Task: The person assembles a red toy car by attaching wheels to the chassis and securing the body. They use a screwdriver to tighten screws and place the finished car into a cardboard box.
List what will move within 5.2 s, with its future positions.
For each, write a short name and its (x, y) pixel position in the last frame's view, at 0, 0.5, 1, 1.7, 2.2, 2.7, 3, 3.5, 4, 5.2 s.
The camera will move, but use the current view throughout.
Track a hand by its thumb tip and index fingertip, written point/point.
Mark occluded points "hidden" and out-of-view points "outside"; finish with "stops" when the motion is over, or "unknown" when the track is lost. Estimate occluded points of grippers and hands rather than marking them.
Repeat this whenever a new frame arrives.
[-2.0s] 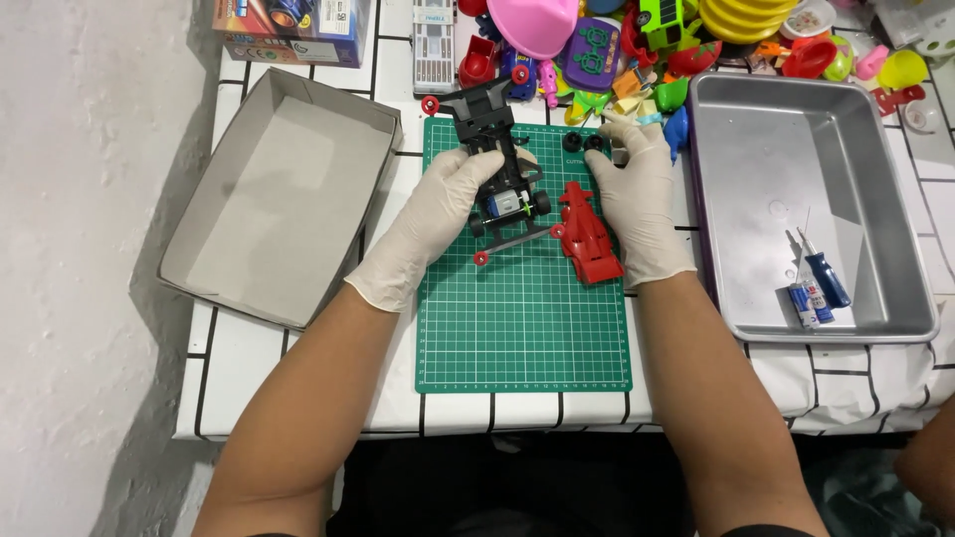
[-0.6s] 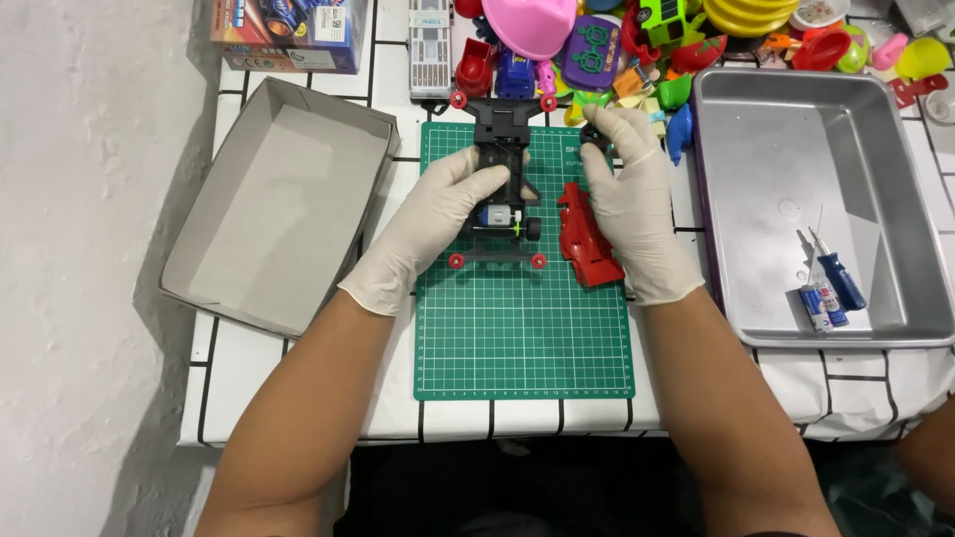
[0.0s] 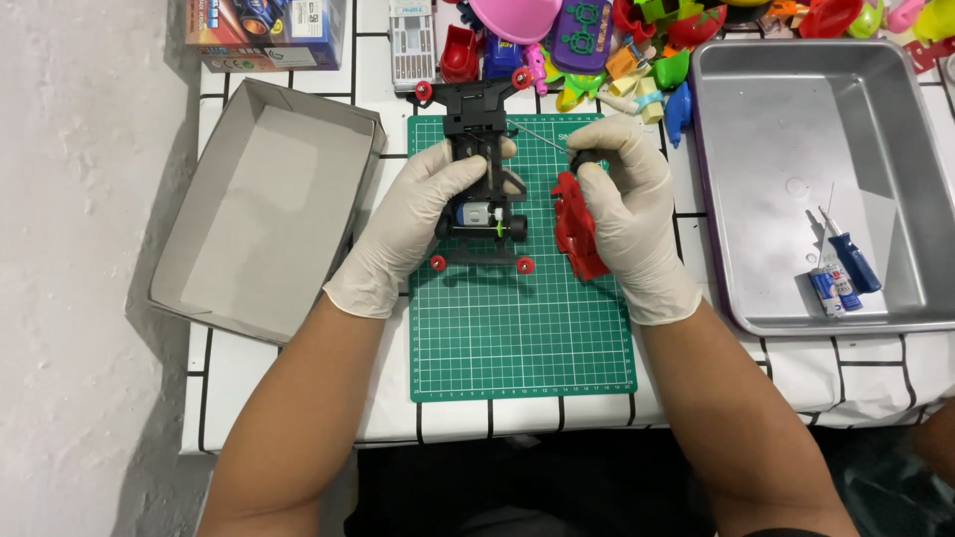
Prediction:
black toy car chassis: (477, 173) (478, 176) (487, 185) (499, 189) (500, 191) (500, 190) (502, 190) (508, 191) (557, 173) (576, 159)
black wheel with metal axle: (583, 160) (583, 159) (576, 138) (557, 144) (551, 147) (550, 149) (550, 150) (548, 146) (600, 119) (621, 111)
left hand: (489, 163)/(509, 146) (493, 166)/(511, 157) (513, 187)/(524, 183) (519, 190)/(534, 183) (509, 182)/(523, 174) (505, 182)/(521, 169) (506, 182)/(522, 171) (509, 184)/(525, 175) (543, 178)/(540, 166) (523, 146)/(509, 105)
right hand: (582, 157)/(573, 143) (580, 154)/(569, 141) (577, 138)/(577, 113) (556, 150)/(561, 125) (550, 152)/(555, 126) (548, 153)/(551, 129) (551, 156)/(553, 132) (536, 164)/(552, 143) (573, 138)/(603, 123) (597, 126)/(625, 122)

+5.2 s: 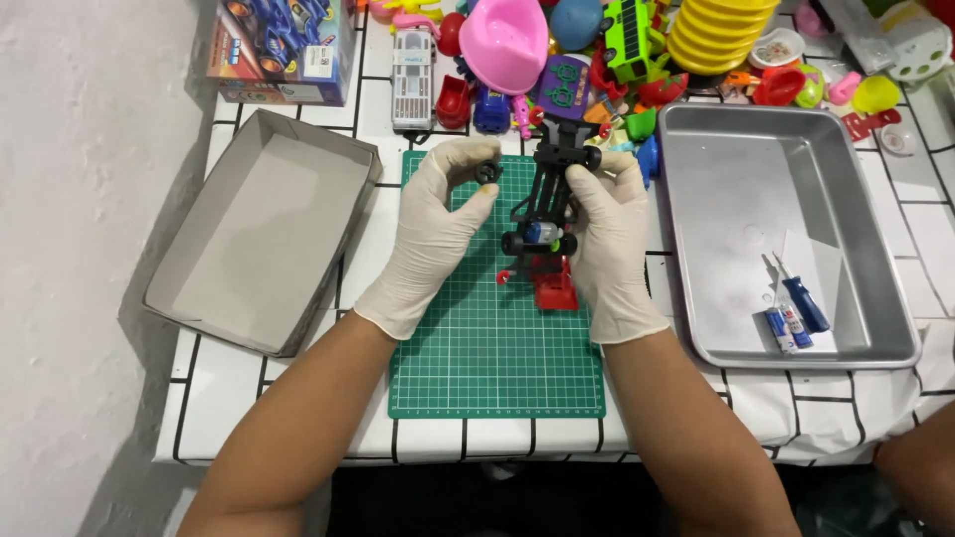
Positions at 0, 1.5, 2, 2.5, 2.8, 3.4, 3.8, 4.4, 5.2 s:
black toy car chassis: (551, 195) (524, 210) stops
black wheel with metal axle: (591, 157) (565, 174) stops
left hand: (502, 181)/(491, 146) (496, 187)/(480, 153) (497, 190)/(482, 162) (505, 193)/(490, 160) (503, 196)/(490, 165) (504, 197)/(492, 166) (505, 197)/(493, 167) (503, 195)/(493, 167) (519, 195)/(520, 191)
right hand: (569, 168)/(593, 166) (541, 186)/(570, 180) (538, 185)/(565, 181) (532, 187)/(559, 181) (533, 188)/(560, 182) (530, 188)/(557, 182) (532, 189)/(560, 183) (528, 186)/(556, 180) (534, 185)/(564, 153)

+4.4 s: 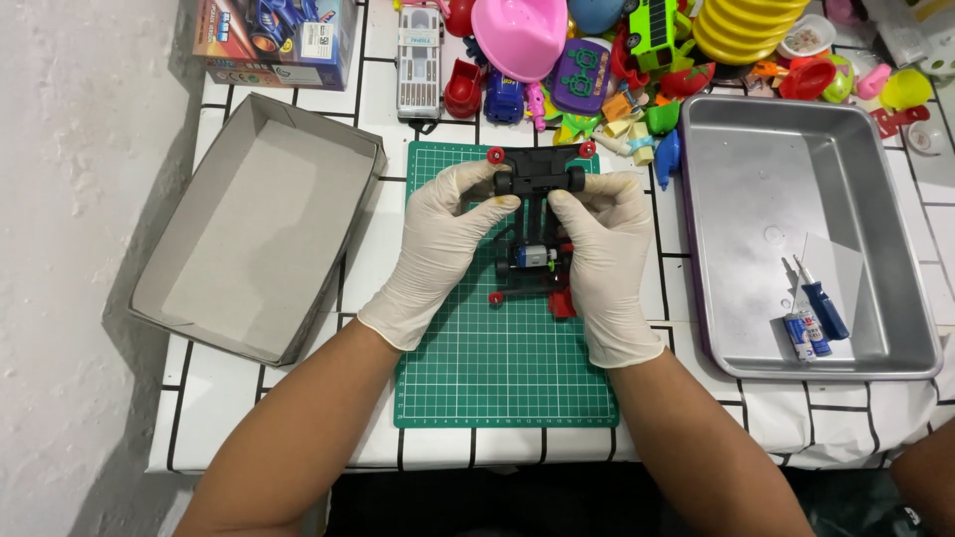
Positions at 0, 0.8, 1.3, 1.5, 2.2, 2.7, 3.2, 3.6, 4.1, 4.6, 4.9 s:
black toy car chassis: (534, 219) (533, 214) (531, 213) (531, 213) (532, 215) (532, 216) (533, 215) (530, 211) (523, 207) (517, 201) (489, 191)
black wheel with metal axle: (576, 179) (580, 178) (577, 178) (577, 177) (578, 178) (578, 179) (577, 179) (573, 174) (566, 168) (558, 158) (522, 146)
small black wheel: (503, 182) (504, 172) (503, 170) (502, 171) (504, 171) (505, 172) (506, 172) (501, 169) (493, 163) (483, 157) (455, 147)
left hand: (518, 198)/(508, 167) (537, 200)/(537, 195) (534, 197)/(532, 194) (533, 195)/(533, 195) (536, 199)/(533, 197) (536, 199)/(533, 197) (535, 199)/(529, 197) (534, 198)/(529, 196) (524, 189)/(522, 191) (513, 185)/(509, 186) (486, 170)/(485, 174)
right hand: (546, 189)/(576, 182) (552, 188)/(585, 153) (552, 190)/(594, 174) (549, 189)/(611, 156) (552, 189)/(607, 162) (549, 191)/(618, 150) (548, 193)/(626, 142) (553, 188)/(608, 159) (580, 183)/(599, 167) (592, 186)/(591, 168) (618, 182)/(629, 157)

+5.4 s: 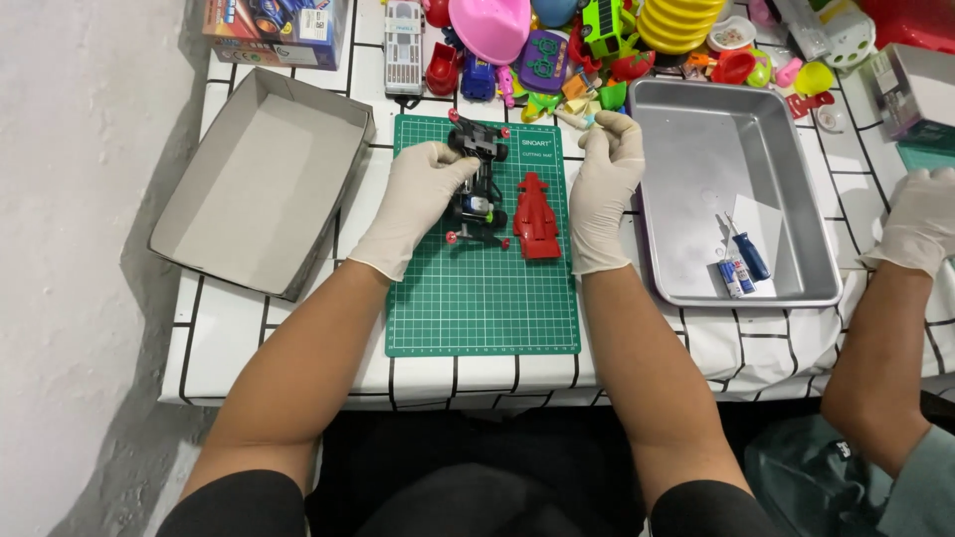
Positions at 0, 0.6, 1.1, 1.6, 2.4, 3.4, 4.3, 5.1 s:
black toy car chassis: (477, 179) (475, 198) (478, 207) (479, 210) (477, 206) (482, 202) (483, 195) (470, 152)
red toy car body: (534, 216) (534, 216) (534, 216) (534, 216) (534, 216) (534, 216) (534, 208) (511, 117)
black wheel with metal axle: (500, 152) (497, 171) (498, 175) (498, 177) (496, 172) (503, 167) (508, 170) hidden
small black wheel: (454, 142) hidden hidden hidden hidden hidden (463, 157) (442, 116)
left hand: (480, 160)/(467, 165) (472, 186)/(461, 197) (465, 197)/(460, 196) (465, 204)/(457, 195) (463, 199)/(455, 194) (472, 199)/(463, 188) (474, 189)/(450, 151) (462, 146)/(467, 122)
right hand: (588, 139)/(596, 115) (581, 146)/(586, 123) (576, 149)/(579, 130) (579, 148)/(581, 130) (584, 146)/(586, 130) (532, 267)/(539, 227) (534, 252)/(544, 234) (505, 160)/(521, 147)

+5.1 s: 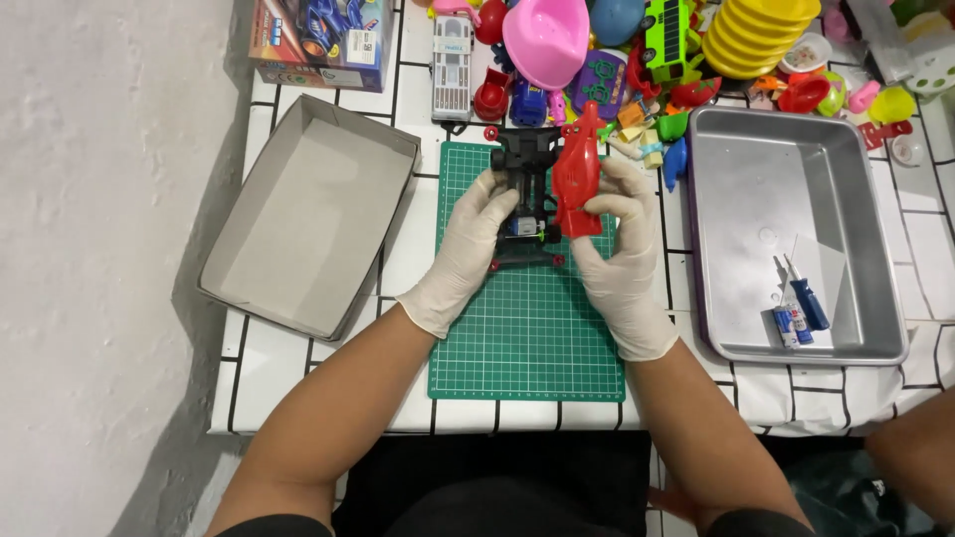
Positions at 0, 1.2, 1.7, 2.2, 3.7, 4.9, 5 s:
red toy car body: (577, 173) (537, 203) (536, 203) (535, 204) (521, 194) stops
black wheel with metal axle: hidden (558, 158) (557, 158) (556, 159) (539, 162) (543, 171) (545, 169)
left hand: (519, 191)/(524, 164) (512, 182)/(530, 170) (509, 182)/(528, 173) (510, 179)/(529, 173) (513, 174)/(507, 172) (538, 190)/(526, 180) (538, 194)/(526, 181)
right hand: (566, 214)/(588, 208) (535, 241)/(543, 229) (534, 241)/(541, 230) (532, 241)/(540, 231) (536, 235)/(531, 210) (518, 242)/(525, 210) (519, 243)/(528, 213)

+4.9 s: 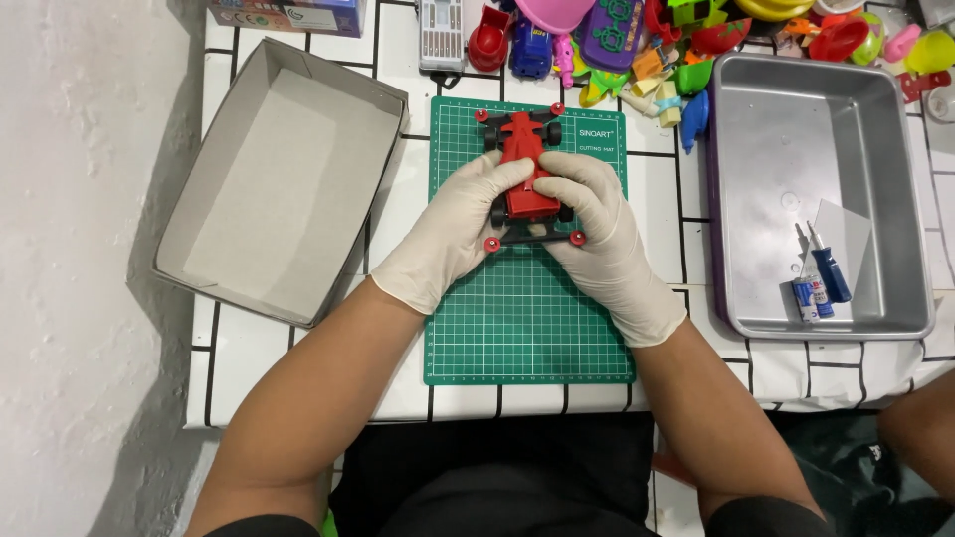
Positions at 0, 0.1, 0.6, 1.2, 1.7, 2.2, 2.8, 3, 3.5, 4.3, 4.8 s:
black toy car chassis: (527, 180) (527, 181) (525, 175) (498, 140) (493, 127) (487, 85) (491, 93) (498, 110) (507, 130) stops
red toy car body: (525, 166) (527, 164) (524, 159) (496, 131) (490, 122) (485, 73) (489, 83) (497, 99) (512, 116) stops
black wheel with metal axle: (552, 133) (554, 131) (552, 122) (515, 82) (507, 69) (492, 24) (492, 42) (503, 61) (523, 85) stops
small black wheel: (491, 137) (491, 134) (487, 133) (449, 104) (443, 96) (434, 65) (438, 75) (446, 88) (464, 102) stops
small black plastic clip: hidden hidden hidden (533, 125) (534, 124) (540, 149) (528, 153) (523, 168) (521, 178) (525, 164) hidden
left hand: (547, 156)/(531, 144) (547, 160)/(530, 145) (551, 162)/(535, 145) (516, 136)/(495, 108) (505, 123)/(485, 95) (494, 62)/(483, 54) (494, 69)/(488, 73) (506, 80)/(500, 87) (513, 94)/(513, 106) stops
right hand: (523, 217)/(533, 179) (524, 218)/(536, 184) (521, 209)/(532, 183) (604, 172)/(598, 124) (542, 129)/(544, 121) (541, 149)/(548, 147) (530, 146)/(535, 146) (523, 162)/(528, 165) (520, 173)/(526, 182) (523, 152)/(528, 144) (523, 155)/(536, 137)

